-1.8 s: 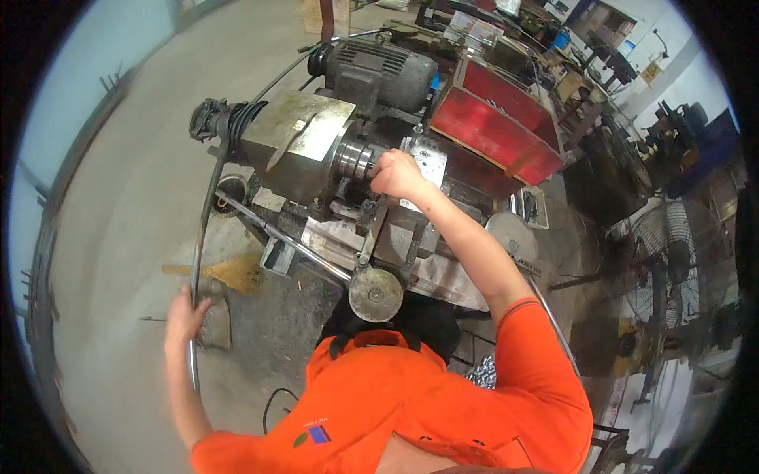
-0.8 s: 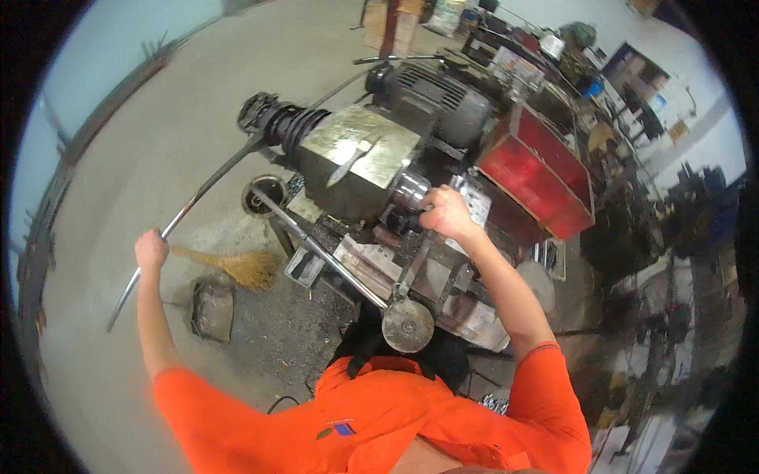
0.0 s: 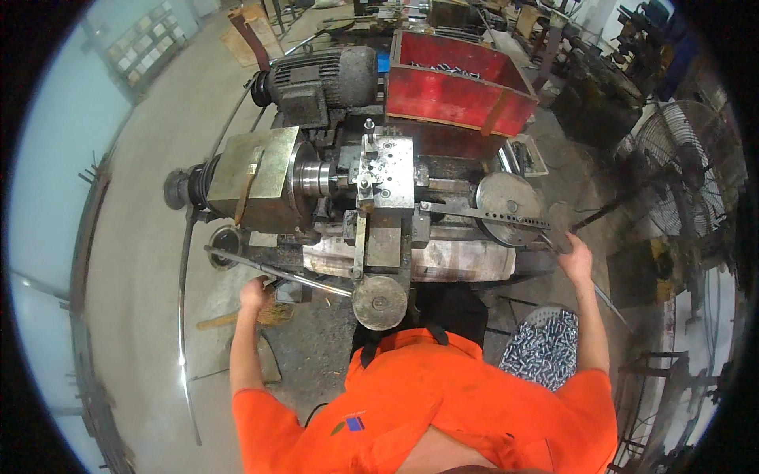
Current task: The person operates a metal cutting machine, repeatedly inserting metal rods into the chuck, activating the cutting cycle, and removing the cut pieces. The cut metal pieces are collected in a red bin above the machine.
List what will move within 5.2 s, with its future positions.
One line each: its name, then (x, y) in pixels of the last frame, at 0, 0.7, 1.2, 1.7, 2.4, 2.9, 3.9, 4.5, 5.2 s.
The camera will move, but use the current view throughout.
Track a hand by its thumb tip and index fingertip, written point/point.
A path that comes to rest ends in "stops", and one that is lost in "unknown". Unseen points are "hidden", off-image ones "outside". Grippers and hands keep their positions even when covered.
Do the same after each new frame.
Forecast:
long steel chuck clamping lever: (181, 296) (181, 296) (181, 296) (181, 296) (181, 296) (181, 296) (205, 298) (209, 326) (209, 326)
carriage feed lever with disc: (586, 277) (531, 312) (536, 308) (591, 272) stops
short shiny metal piece: (342, 180) (342, 180) (342, 180) (342, 180) (342, 180) (342, 180) (406, 74) hidden hidden
left hand: (270, 289)/(263, 282) (242, 254)/(244, 256) (239, 256)/(243, 266) (235, 259)/(246, 264) (292, 293)/(280, 291) (236, 283)/(235, 277) (224, 324)/(211, 329) (311, 259)/(308, 255) (307, 258)/(302, 257)
right hand: (563, 255)/(569, 232) (521, 342)/(521, 334) (528, 339)/(531, 328) (581, 275)/(597, 256) (519, 292)/(519, 279) (393, 197)/(381, 177) (411, 102)/(405, 83) (567, 268)/(564, 258) (537, 320)/(542, 320)

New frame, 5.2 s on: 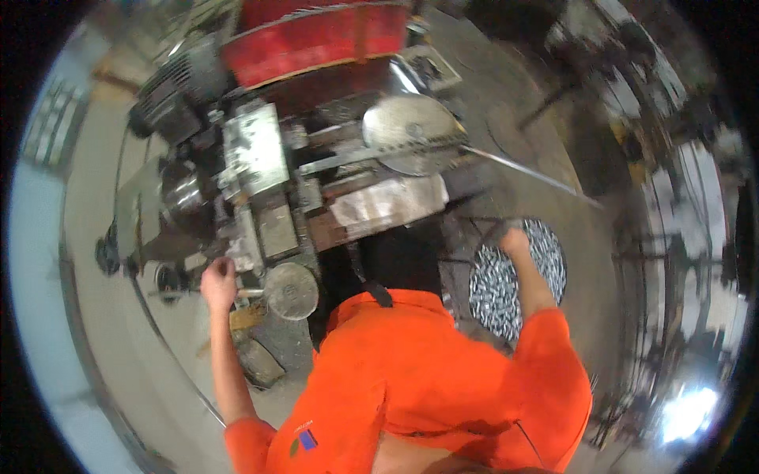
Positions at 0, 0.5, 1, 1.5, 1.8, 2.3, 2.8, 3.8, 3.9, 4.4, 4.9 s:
long steel chuck clamping lever: (166, 346) (166, 346) (166, 346) (166, 346) (166, 346) (159, 383) (137, 370) (152, 357) stops
carriage feed lever with disc: (536, 174) (536, 174) (536, 174) (536, 174) hidden hidden hidden (540, 174) (540, 175) (479, 243) (476, 238)
steel tool block carriage: (257, 149) (257, 149) (257, 149) (257, 149) (257, 149) (257, 149) (257, 149) (293, 139) (290, 140) (262, 148) (260, 150)
short shiny metal piece: hidden (497, 204) (295, 227) (247, 226) hidden hidden hidden (217, 178) stops
left hand: (231, 262)/(229, 262) (244, 257)/(242, 250) (283, 241)/(280, 247) (232, 255)/(234, 247) (168, 350)/(153, 340) (208, 373)/(206, 380) (164, 380)/(159, 380) (215, 300)/(209, 296) (188, 297)/(188, 294) (182, 279)/(183, 277) (180, 281)/(191, 288)
right hand: (502, 240)/(508, 238) (495, 216)/(489, 210) (308, 268)/(283, 258) (258, 253)/(244, 246) (238, 180)/(238, 173) (229, 188)/(228, 184) (231, 180)/(232, 176) (537, 187)/(540, 169) (542, 190)/(547, 178) (483, 272)/(484, 265) (481, 274)/(480, 263)

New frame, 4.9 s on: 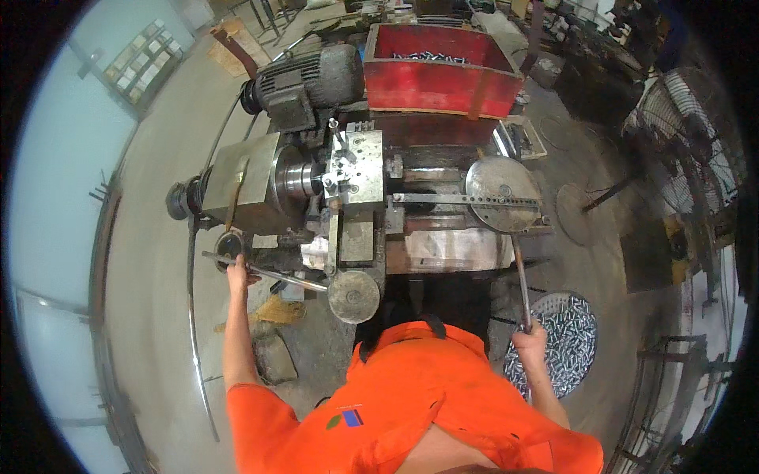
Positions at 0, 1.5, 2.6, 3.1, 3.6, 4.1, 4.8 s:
long steel chuck clamping lever: (192, 310) (192, 310) (211, 302) (210, 292) stops
carriage feed lever with disc: (525, 299) (594, 257) stops
left hand: (240, 254)/(248, 265) (298, 292)/(290, 288) (226, 332)/(225, 344) (269, 262)/(268, 252) (296, 258)/(305, 252) (315, 260)/(315, 254) (369, 256)/(363, 262)
right hand: (519, 335)/(521, 325) (459, 210)/(447, 189) (327, 189)/(329, 182) (439, 110)/(423, 80) (565, 307)/(570, 305) (555, 313)/(562, 313) (384, 292)/(361, 268)

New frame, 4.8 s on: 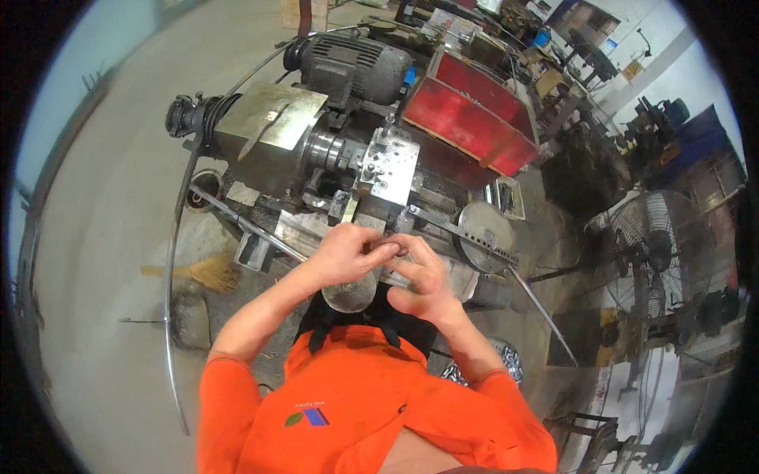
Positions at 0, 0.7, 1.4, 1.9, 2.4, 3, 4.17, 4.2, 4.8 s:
long steel chuck clamping lever: (171, 261) (171, 261) (171, 261) (170, 258) (135, 230) (142, 236) stops
carriage feed lever with disc: (546, 314) (546, 314) (546, 314) (546, 314) (546, 314) (546, 314) (479, 332) (479, 330) (535, 314)
short shiny metal piece: (387, 243) (354, 223) hidden hidden hidden (338, 163) stops
left hand: (395, 249)/(377, 253) (351, 220)/(337, 237) (160, 232)/(161, 220) (174, 297)/(167, 302) (116, 270)/(113, 265) (232, 257)/(228, 253) (222, 201)/(223, 206) (223, 201)/(224, 207) (226, 202)/(228, 214)
right hand: (396, 288)/(386, 258) (364, 254)/(351, 238) (358, 175)/(354, 169) (347, 171)/(341, 168) (350, 171)/(347, 168) (473, 249)/(470, 229) (463, 361)/(464, 356) (463, 362)/(463, 356) (533, 321)/(547, 309)

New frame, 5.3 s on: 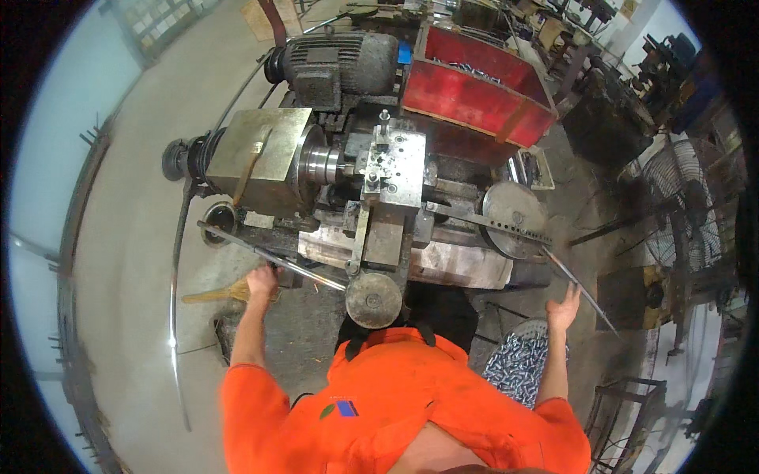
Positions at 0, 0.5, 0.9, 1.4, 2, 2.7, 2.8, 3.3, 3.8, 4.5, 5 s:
long steel chuck clamping lever: (174, 278) (174, 278) (191, 312) (177, 301) (178, 305) (188, 279) (193, 278) (192, 250) (176, 245) (191, 275) (204, 288)
left hand: (283, 271)/(269, 274) (276, 277)/(267, 276) (192, 353)/(186, 360) (177, 347)/(176, 349) (172, 358)/(171, 358) (201, 364)/(196, 371) (210, 364)/(203, 370) (203, 274)/(204, 277) (184, 278)/(190, 279) (199, 274)/(198, 281) (215, 285)/(203, 282)
right hand: (554, 301)/(571, 282) (492, 204)/(479, 178) (381, 144)/(379, 136) (358, 143)/(369, 135) (360, 168)/(367, 157) (348, 182)/(347, 173) (341, 182)/(342, 172) (478, 98)/(478, 80) (577, 277)/(577, 266) (530, 337)/(536, 339) (538, 329)/(543, 330)

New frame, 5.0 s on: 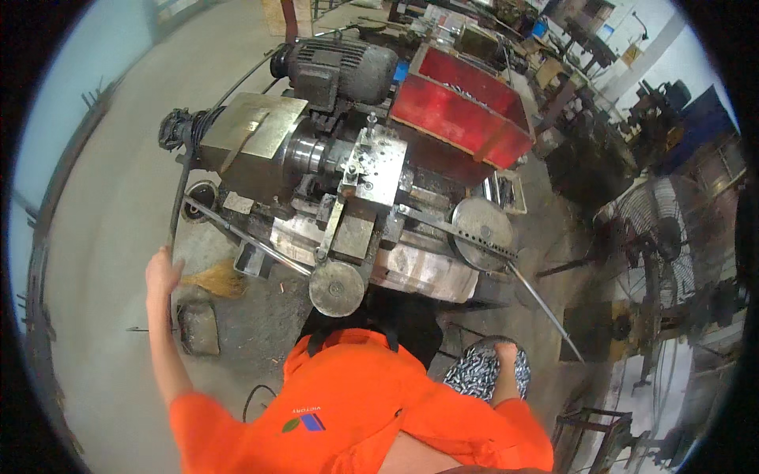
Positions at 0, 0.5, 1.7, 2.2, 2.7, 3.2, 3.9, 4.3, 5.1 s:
long steel chuck clamping lever: (171, 261) (158, 274) (164, 281) (141, 249) (137, 257) stops
carriage feed lever with disc: (548, 310) (548, 310) (548, 310) (548, 310) (548, 310) (542, 304) (477, 332) (473, 329) (544, 307)
cross-slide lever with disc: (249, 239) (249, 239) (249, 239) (249, 239) (249, 239) (249, 239) (232, 241) stops
steel tool block carriage: (375, 167) (375, 167) (375, 167) (375, 167) (375, 167) (367, 171) (354, 168) (353, 167) (361, 172)
short shiny metal piece: hidden (375, 242) (326, 163) stops
left hand: (181, 261)/(170, 256) (375, 251)/(360, 249) (169, 305)/(160, 299) (128, 288)/(127, 290) (195, 256)/(189, 251) (228, 254)/(223, 247) (213, 216)/(214, 217) (213, 213)/(214, 214) (238, 252)/(225, 249)
right hand: (497, 346)/(501, 347) (382, 289)/(369, 259) (332, 179)/(326, 168) (335, 177)/(330, 171) (386, 204)/(381, 178) (530, 294)/(540, 279) (463, 364)/(464, 361) (460, 363)/(460, 358) (482, 325)/(501, 306)

